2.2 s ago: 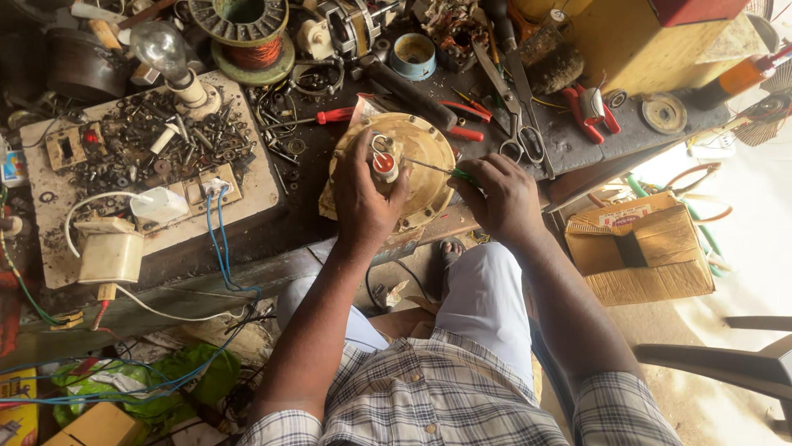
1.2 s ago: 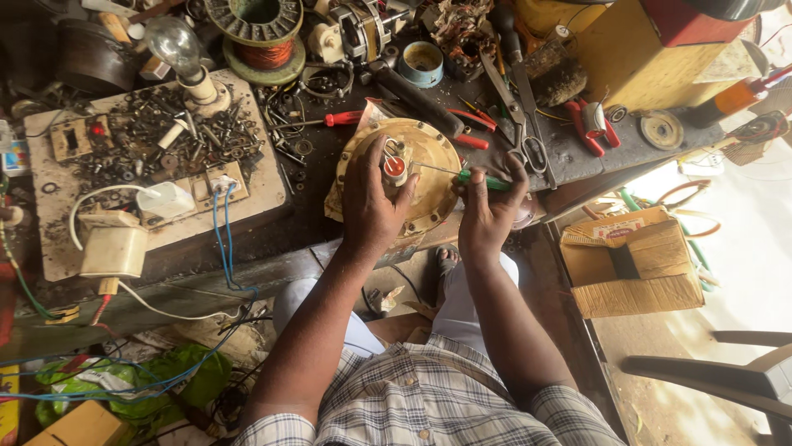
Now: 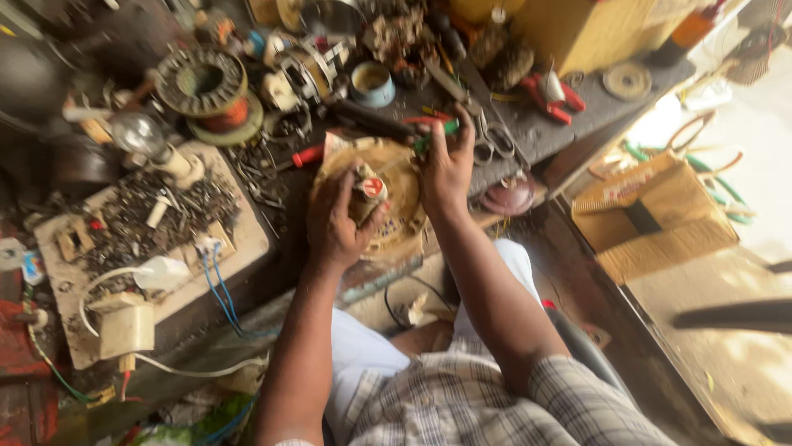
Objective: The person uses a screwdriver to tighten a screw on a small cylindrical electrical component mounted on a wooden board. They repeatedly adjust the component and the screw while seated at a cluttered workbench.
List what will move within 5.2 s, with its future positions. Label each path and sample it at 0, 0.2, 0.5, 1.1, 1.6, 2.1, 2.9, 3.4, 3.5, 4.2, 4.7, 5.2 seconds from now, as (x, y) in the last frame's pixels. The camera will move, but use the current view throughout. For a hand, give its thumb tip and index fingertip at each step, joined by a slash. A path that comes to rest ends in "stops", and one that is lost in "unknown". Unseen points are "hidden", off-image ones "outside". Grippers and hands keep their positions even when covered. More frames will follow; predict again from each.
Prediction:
green-handled screwdriver: (427, 139) (420, 139) (413, 140) (411, 140) (413, 143) (405, 141) (410, 140) (419, 138) stops
right hand: (438, 124)/(452, 103) (434, 122)/(448, 100) (432, 125)/(443, 100) (429, 120)/(442, 95) (440, 122)/(446, 102) (420, 120)/(431, 101) (432, 115)/(436, 97) (447, 118)/(446, 95) (448, 110)/(446, 93) (449, 118)/(447, 97) (446, 112)/(448, 97) (453, 117)/(451, 96)

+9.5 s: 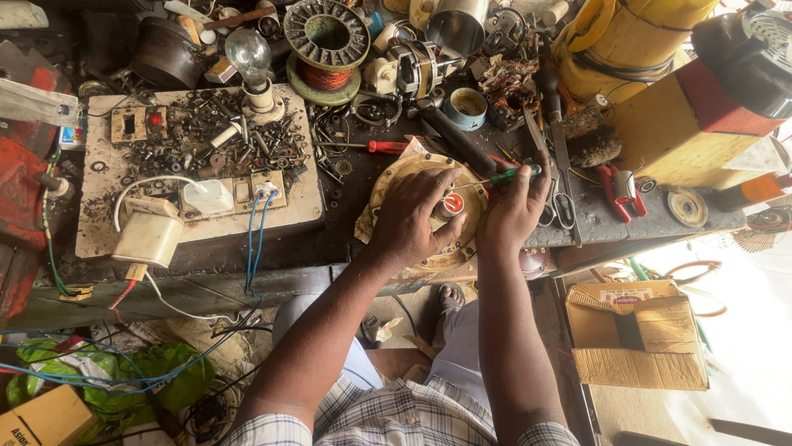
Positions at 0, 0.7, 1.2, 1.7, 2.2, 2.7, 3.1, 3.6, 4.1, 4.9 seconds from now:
left hand: (461, 217)/(453, 166) (462, 216)/(454, 166) (461, 217)/(453, 163) (463, 219)/(458, 168) (463, 196)/(456, 186) (463, 201)/(462, 192) (452, 194)/(454, 184) (463, 191)/(462, 181) (448, 194)/(451, 188) (443, 186)/(440, 183)
right hand: (530, 168)/(541, 148) (538, 173)/(543, 152) (521, 168)/(540, 153) (512, 170)/(535, 159) stops

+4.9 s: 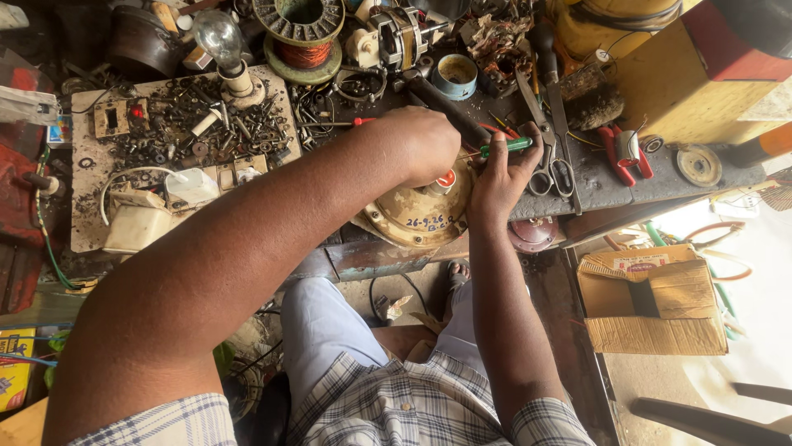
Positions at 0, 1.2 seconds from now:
left hand: (432, 160)/(430, 157) (461, 161)/(429, 157)

